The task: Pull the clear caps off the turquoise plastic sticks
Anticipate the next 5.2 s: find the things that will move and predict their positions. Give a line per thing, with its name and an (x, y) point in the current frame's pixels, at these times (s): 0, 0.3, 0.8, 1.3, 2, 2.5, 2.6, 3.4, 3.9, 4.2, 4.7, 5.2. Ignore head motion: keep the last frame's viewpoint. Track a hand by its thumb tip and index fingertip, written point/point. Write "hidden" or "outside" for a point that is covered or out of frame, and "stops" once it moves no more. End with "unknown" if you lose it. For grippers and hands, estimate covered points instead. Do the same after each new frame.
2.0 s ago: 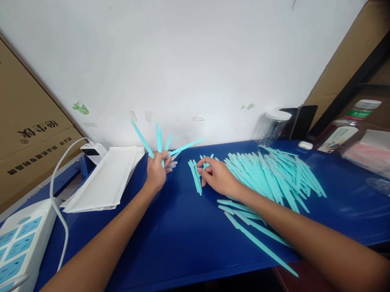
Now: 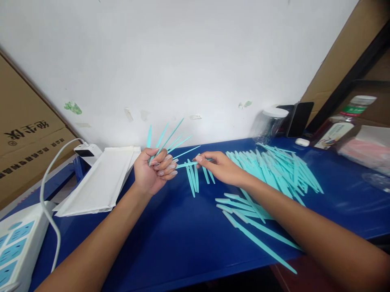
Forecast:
bunch of turquoise plastic sticks: (160, 151) (165, 153) (166, 153) (168, 153) (150, 147) (155, 149) (155, 149) (168, 154) (172, 163) (174, 164) (161, 154) (166, 154)
handful of clear caps: (170, 166) (170, 170) (168, 174) (165, 178) (161, 162) (166, 164) (166, 164) (167, 177) (171, 189) (170, 192) (160, 182) (169, 175)
left hand: (161, 151)/(151, 165) (163, 154)/(151, 167) (164, 155)/(150, 166) (163, 157)/(148, 168) (153, 148)/(145, 159) (158, 151)/(150, 162) (158, 150)/(150, 162) (164, 158)/(148, 169) (170, 167)/(154, 175) (169, 169)/(153, 174) (158, 162)/(142, 169) (164, 158)/(152, 167)
right hand: (196, 157)/(198, 168) (195, 166)/(202, 176) (197, 181)/(202, 188) (200, 188)/(205, 192) (198, 165)/(209, 174) (202, 161)/(204, 172) (200, 163)/(201, 171) (207, 141)/(204, 157) (200, 170)/(206, 188) (200, 177)/(209, 190) (204, 168)/(218, 180) (207, 161)/(221, 172)

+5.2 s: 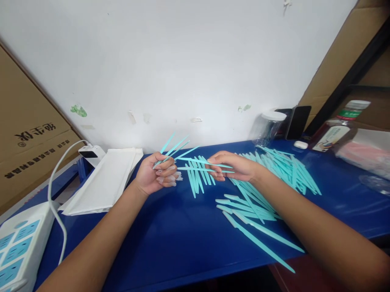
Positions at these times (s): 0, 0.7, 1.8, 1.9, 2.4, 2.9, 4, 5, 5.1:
bunch of turquoise plastic sticks: (168, 155) (172, 155) (175, 159) (174, 159) (176, 160) (177, 160) (154, 147) (162, 150) (163, 151)
handful of clear caps: (171, 176) (175, 180) (177, 184) (177, 183) (178, 188) (180, 187) (164, 166) (170, 168) (170, 168)
left hand: (167, 159)/(154, 167) (171, 161)/(156, 171) (174, 165)/(159, 174) (173, 164)/(158, 173) (175, 166)/(160, 176) (177, 166)/(163, 178) (156, 152)/(144, 162) (164, 154)/(152, 164) (164, 154)/(153, 164)
right hand: (208, 162)/(222, 173) (205, 161)/(219, 169) (198, 165)/(210, 174) (199, 163)/(211, 173) (199, 165)/(210, 175) (200, 165)/(212, 176) (212, 149)/(217, 159) (208, 167)/(208, 174) (208, 170)/(206, 171)

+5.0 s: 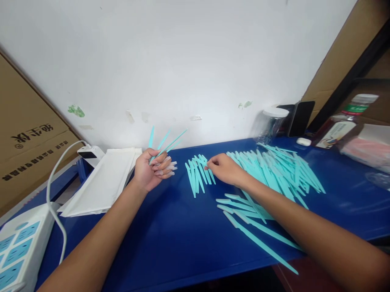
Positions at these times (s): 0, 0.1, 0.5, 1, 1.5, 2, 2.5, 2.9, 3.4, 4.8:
bunch of turquoise plastic sticks: (160, 150) (161, 150) (171, 156) (179, 167) (184, 182) (186, 183) (187, 183) (178, 178) (168, 158) (170, 159)
handful of clear caps: (169, 168) (169, 168) (177, 178) (176, 194) (174, 208) (177, 207) (178, 207) (171, 202) (169, 185) (171, 185)
turquoise plastic stick: hidden hidden hidden hidden hidden hidden hidden (189, 154) (171, 146) (173, 146)
left hand: (162, 154)/(151, 164) (162, 154)/(151, 165) (171, 161)/(158, 171) (175, 171)/(159, 181) (183, 187)/(164, 193) (185, 186)/(167, 191) (186, 187)/(167, 191) (178, 181)/(158, 187) (170, 165)/(154, 172) (173, 166)/(157, 173)
right hand: (208, 166)/(209, 173) (208, 169)/(206, 170) (202, 162)/(206, 167) (210, 143)/(204, 161) (207, 170)/(218, 194) (209, 173)/(227, 180) (212, 173)/(229, 177) (224, 157)/(241, 160) (207, 164)/(213, 173) (206, 172)/(217, 190)

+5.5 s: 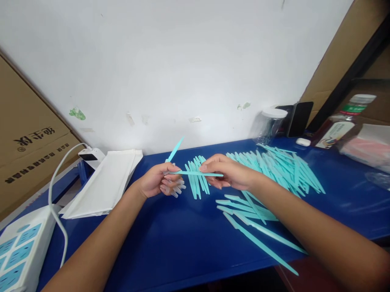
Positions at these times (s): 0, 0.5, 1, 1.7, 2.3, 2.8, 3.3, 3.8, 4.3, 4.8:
bunch of turquoise plastic sticks: (174, 163) (174, 158) (165, 148) hidden hidden hidden hidden hidden hidden hidden
handful of clear caps: (177, 187) (176, 189) (176, 176) (181, 215) (178, 174) (154, 168) (162, 171) (163, 175) stops
turquoise plastic stick: (196, 174) (197, 178) (208, 171) hidden hidden hidden hidden hidden hidden hidden
turquoise plastic stick: (175, 150) (176, 151) (166, 145) (197, 168) (207, 157) (204, 175) hidden hidden hidden hidden
left hand: (180, 170)/(165, 179) (180, 171)/(165, 179) (175, 162)/(163, 171) (191, 197)/(174, 199) (179, 160)/(168, 170) (160, 157)/(158, 166) (164, 167)/(161, 175) (173, 165)/(166, 173) (163, 159)/(162, 169) (161, 165)/(158, 156)
right hand: (198, 169)/(215, 181) (196, 179)/(214, 187) (203, 163)/(220, 169) (198, 151)/(203, 171) (210, 153)/(213, 165) (203, 171)/(214, 183) (203, 164)/(213, 177) (204, 163)/(213, 175) stops

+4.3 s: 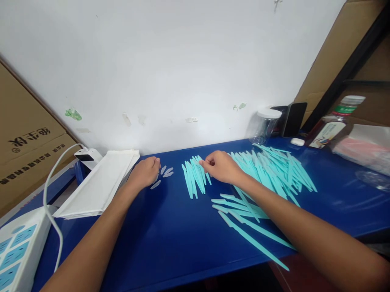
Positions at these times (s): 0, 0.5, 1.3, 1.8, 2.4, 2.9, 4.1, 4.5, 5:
handful of clear caps: (161, 174) (161, 175) (162, 176) (163, 176) (161, 176) (158, 177) (159, 173) (163, 171) (151, 170)
left hand: (159, 159)/(159, 169) (158, 165)/(155, 157) (154, 168)/(162, 156) (160, 160)/(159, 159) (152, 162)/(155, 158) (156, 157)/(154, 153) (170, 175)/(154, 160) (174, 169)/(163, 161) (160, 164)/(157, 164)

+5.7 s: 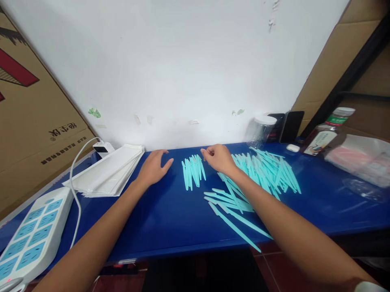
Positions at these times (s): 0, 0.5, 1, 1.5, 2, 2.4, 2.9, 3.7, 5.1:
small group of capped turquoise sticks: (230, 211) (235, 214) (231, 203) (222, 201) (214, 201) stops
capped turquoise plastic stick: hidden hidden hidden (218, 182) (208, 159) (196, 159) (193, 157) (190, 147) (182, 143)
capped turquoise plastic stick: hidden hidden hidden hidden hidden hidden hidden (204, 165) (191, 148)
left hand: (171, 157)/(169, 153) (234, 239)/(235, 201) (222, 204)/(220, 201) (214, 197)/(210, 193) (198, 181)/(195, 180) (193, 176)/(186, 176) (193, 174)/(185, 178) (188, 176)/(184, 182) (186, 166)/(177, 178)
right hand: (202, 150)/(207, 162) (208, 146)/(213, 157) (228, 169)/(233, 178) (217, 181)/(223, 182) (209, 164)/(209, 164) (202, 155)/(198, 158) (197, 160)/(190, 153) (204, 169)/(208, 171) (202, 162)/(205, 164)

